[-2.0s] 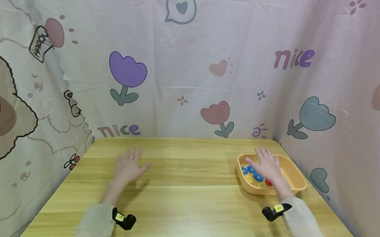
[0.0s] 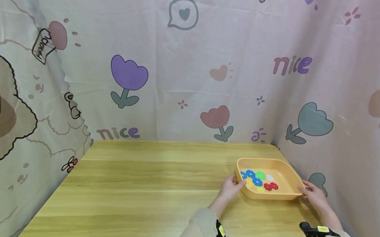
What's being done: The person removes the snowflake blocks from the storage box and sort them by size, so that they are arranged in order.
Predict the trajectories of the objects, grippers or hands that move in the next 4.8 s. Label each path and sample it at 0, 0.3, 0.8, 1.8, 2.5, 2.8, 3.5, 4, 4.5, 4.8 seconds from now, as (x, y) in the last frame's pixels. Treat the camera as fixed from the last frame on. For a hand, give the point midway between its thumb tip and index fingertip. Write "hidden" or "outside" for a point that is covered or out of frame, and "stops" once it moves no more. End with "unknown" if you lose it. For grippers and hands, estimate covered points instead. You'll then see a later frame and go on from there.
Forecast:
orange plastic storage box: (271, 179) (268, 179) (259, 178) (228, 179) (200, 183) (190, 186) (178, 189) stops
left hand: (240, 180) (240, 180) (229, 178) (196, 177) (166, 182) (153, 185) (142, 187) stops
right hand: (300, 185) (298, 185) (285, 186) (255, 183) (226, 185) (216, 188) (207, 191) (210, 183) (200, 170) (189, 173)

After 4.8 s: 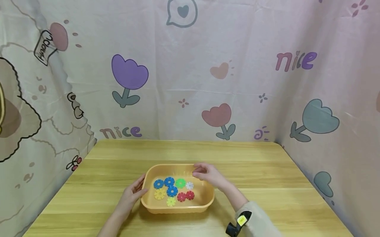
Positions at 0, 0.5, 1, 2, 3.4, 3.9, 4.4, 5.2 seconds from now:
small white snowflake block: (189, 186) (189, 186) (189, 186) (187, 186) (220, 173) stops
right hand: (189, 172) (183, 177) (184, 182) (185, 185) (217, 173) (218, 176) (220, 174) (201, 164)

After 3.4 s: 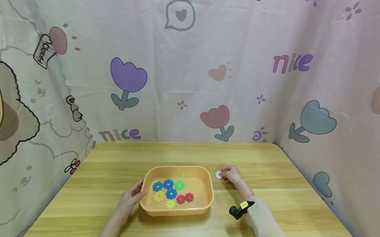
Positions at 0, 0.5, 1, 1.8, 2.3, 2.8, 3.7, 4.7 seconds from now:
red snowflake block: (189, 197) (189, 197) (189, 197) (189, 197) (189, 197) (189, 197) (189, 196) (207, 169)
right hand: (216, 175) (217, 177) (219, 176) (200, 165) (185, 183) (184, 196) (184, 198) (204, 168)

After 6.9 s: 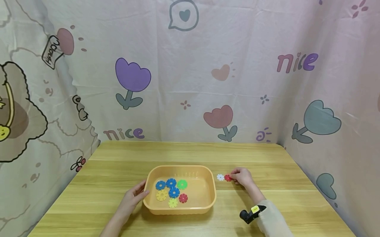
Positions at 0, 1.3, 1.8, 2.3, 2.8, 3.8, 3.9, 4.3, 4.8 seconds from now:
red snowflake block: (183, 198) (183, 198) (183, 198) (182, 199) (183, 196) (214, 169) (218, 169) (233, 173) (236, 178)
right hand: (228, 177) (186, 183) (178, 197) (178, 202) (179, 197) (212, 169) (217, 170) (232, 173) (235, 177)

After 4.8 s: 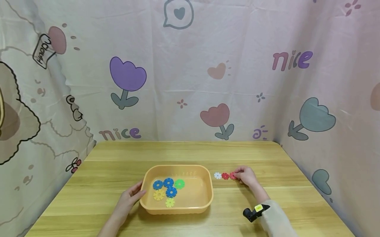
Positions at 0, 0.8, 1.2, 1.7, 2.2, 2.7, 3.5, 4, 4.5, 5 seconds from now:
small yellow snowflake block: (170, 203) (170, 203) (170, 203) (170, 203) (170, 203) (170, 203) (170, 201) (173, 198) (186, 180) (206, 168)
right hand: (232, 175) (232, 173) (223, 166) (198, 170) (175, 180) (166, 197) (165, 205) (170, 199) (182, 179) (204, 168)

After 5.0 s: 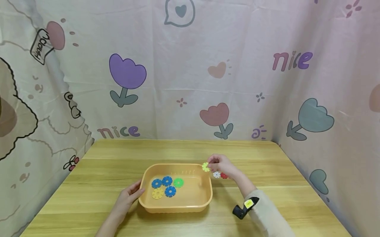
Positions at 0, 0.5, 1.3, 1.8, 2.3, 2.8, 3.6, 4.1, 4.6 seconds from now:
small yellow snowflake block: (206, 167) (228, 165) (239, 175) stops
right hand: (204, 167) (227, 165) (239, 176) (239, 175) (238, 169) (217, 161) (169, 171) (153, 177) (151, 181)

